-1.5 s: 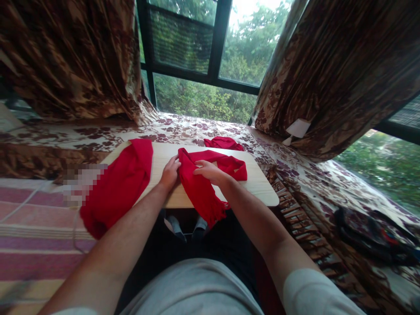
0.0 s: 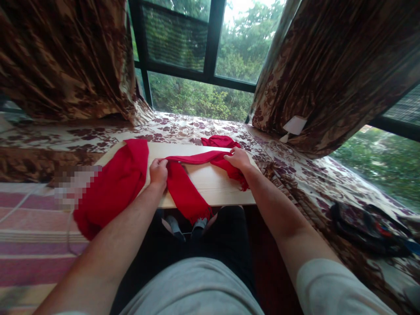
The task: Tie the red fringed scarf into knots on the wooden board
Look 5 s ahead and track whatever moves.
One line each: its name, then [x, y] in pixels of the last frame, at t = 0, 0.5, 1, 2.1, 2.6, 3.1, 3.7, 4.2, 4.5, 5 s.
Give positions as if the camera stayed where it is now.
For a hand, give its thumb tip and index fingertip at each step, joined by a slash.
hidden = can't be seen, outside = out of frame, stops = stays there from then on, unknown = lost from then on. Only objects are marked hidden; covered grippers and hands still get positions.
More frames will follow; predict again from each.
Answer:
red fringed scarf: [207, 157] [202, 159] [205, 157] [201, 157] [192, 156] stops
left hand: [167, 161]/[166, 161] [165, 160]/[164, 162] [168, 159]/[165, 164] [172, 161]/[169, 166] [151, 164]/[149, 165] [92, 179]/[48, 174] [147, 177]/[137, 171] [155, 171]/[143, 163] [96, 179]/[50, 168] [107, 185]/[72, 175]
right hand: [225, 156]/[230, 154] [210, 171]/[214, 169] [219, 175]/[217, 175] [219, 171]/[224, 174] [218, 171]/[222, 174] [215, 171]/[220, 174] stops

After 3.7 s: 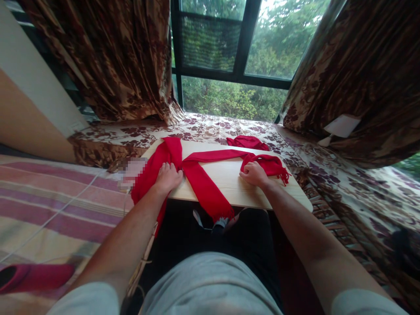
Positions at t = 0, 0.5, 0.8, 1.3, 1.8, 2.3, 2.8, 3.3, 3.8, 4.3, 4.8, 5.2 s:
left hand: [181, 172]/[172, 166] [188, 167]/[178, 159] [144, 170]/[117, 158] [151, 175]/[128, 164] [171, 164]/[163, 153] [213, 176]/[210, 167] [215, 168]/[211, 159] stops
right hand: [241, 173]/[246, 176] [241, 173]/[246, 176] [241, 173]/[246, 176] [241, 173]/[245, 176] [242, 174]/[244, 176] [256, 171]/[253, 169] [255, 170]/[255, 167] [238, 166]/[236, 163] [226, 159]/[224, 157] [228, 158]/[227, 157] stops

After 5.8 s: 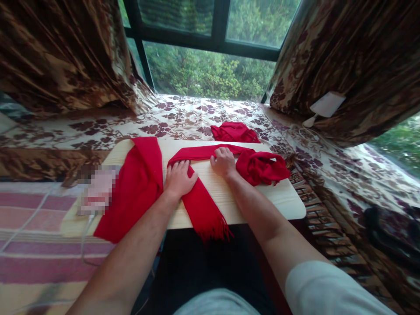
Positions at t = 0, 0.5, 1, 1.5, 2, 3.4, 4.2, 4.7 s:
left hand: [195, 172]/[188, 160] [195, 171]/[187, 160] [196, 169]/[188, 159] [167, 160]/[154, 155] [150, 154]/[132, 152] [190, 164]/[191, 165] stops
right hand: [213, 157]/[214, 155] [209, 160]/[209, 158] [211, 158]/[212, 158] [212, 158]/[213, 157] [212, 158]/[213, 157] [235, 145]/[235, 144] [250, 141]/[250, 135] [256, 142]/[256, 142]

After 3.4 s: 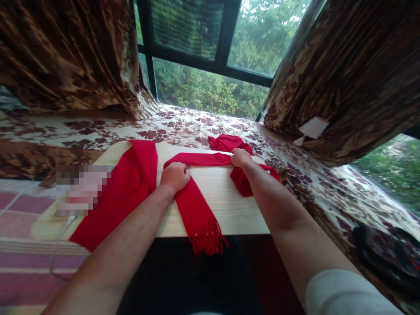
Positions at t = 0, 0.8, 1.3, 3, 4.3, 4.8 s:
right hand: [231, 156]/[231, 154] [245, 152]/[245, 148] [251, 154]/[251, 154] [237, 167]/[237, 161] unknown

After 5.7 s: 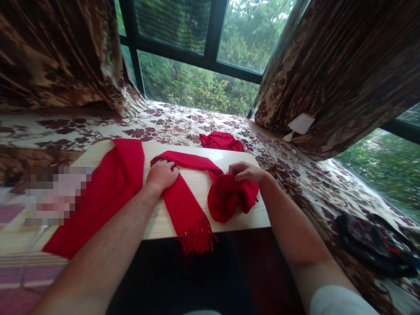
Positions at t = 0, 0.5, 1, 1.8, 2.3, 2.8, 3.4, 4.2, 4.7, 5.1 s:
red fringed scarf: [201, 163] [199, 160] [199, 153] [203, 154] stops
left hand: [175, 168]/[174, 168] [175, 167]/[175, 166] [175, 167]/[175, 161] [176, 167]/[176, 163] [175, 167]/[176, 163] [193, 179]/[198, 174] [201, 192]/[205, 180] [200, 186]/[202, 184] [200, 187]/[202, 185] [194, 183]/[196, 184]
right hand: [233, 180]/[233, 178] [217, 168]/[219, 168] [214, 155]/[217, 151] [259, 155]/[256, 151] [230, 173]/[236, 175] [211, 171]/[214, 171] [203, 177]/[209, 178] [256, 171]/[252, 165] [214, 190]/[214, 170] [213, 194]/[214, 177]

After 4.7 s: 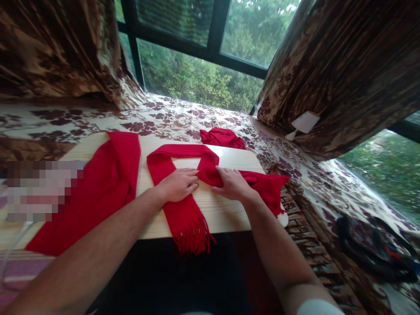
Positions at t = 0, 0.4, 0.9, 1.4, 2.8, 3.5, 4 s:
left hand: [198, 185]/[200, 183] [192, 180]/[194, 181] [175, 238]/[197, 214] [180, 223]/[195, 207] [183, 222]/[197, 209] [164, 163]/[165, 158] [217, 181]/[216, 181]
right hand: [213, 188]/[214, 167] [211, 192]/[213, 174] [215, 184]/[215, 181] [225, 201]/[224, 186] [203, 200]/[205, 198] stops

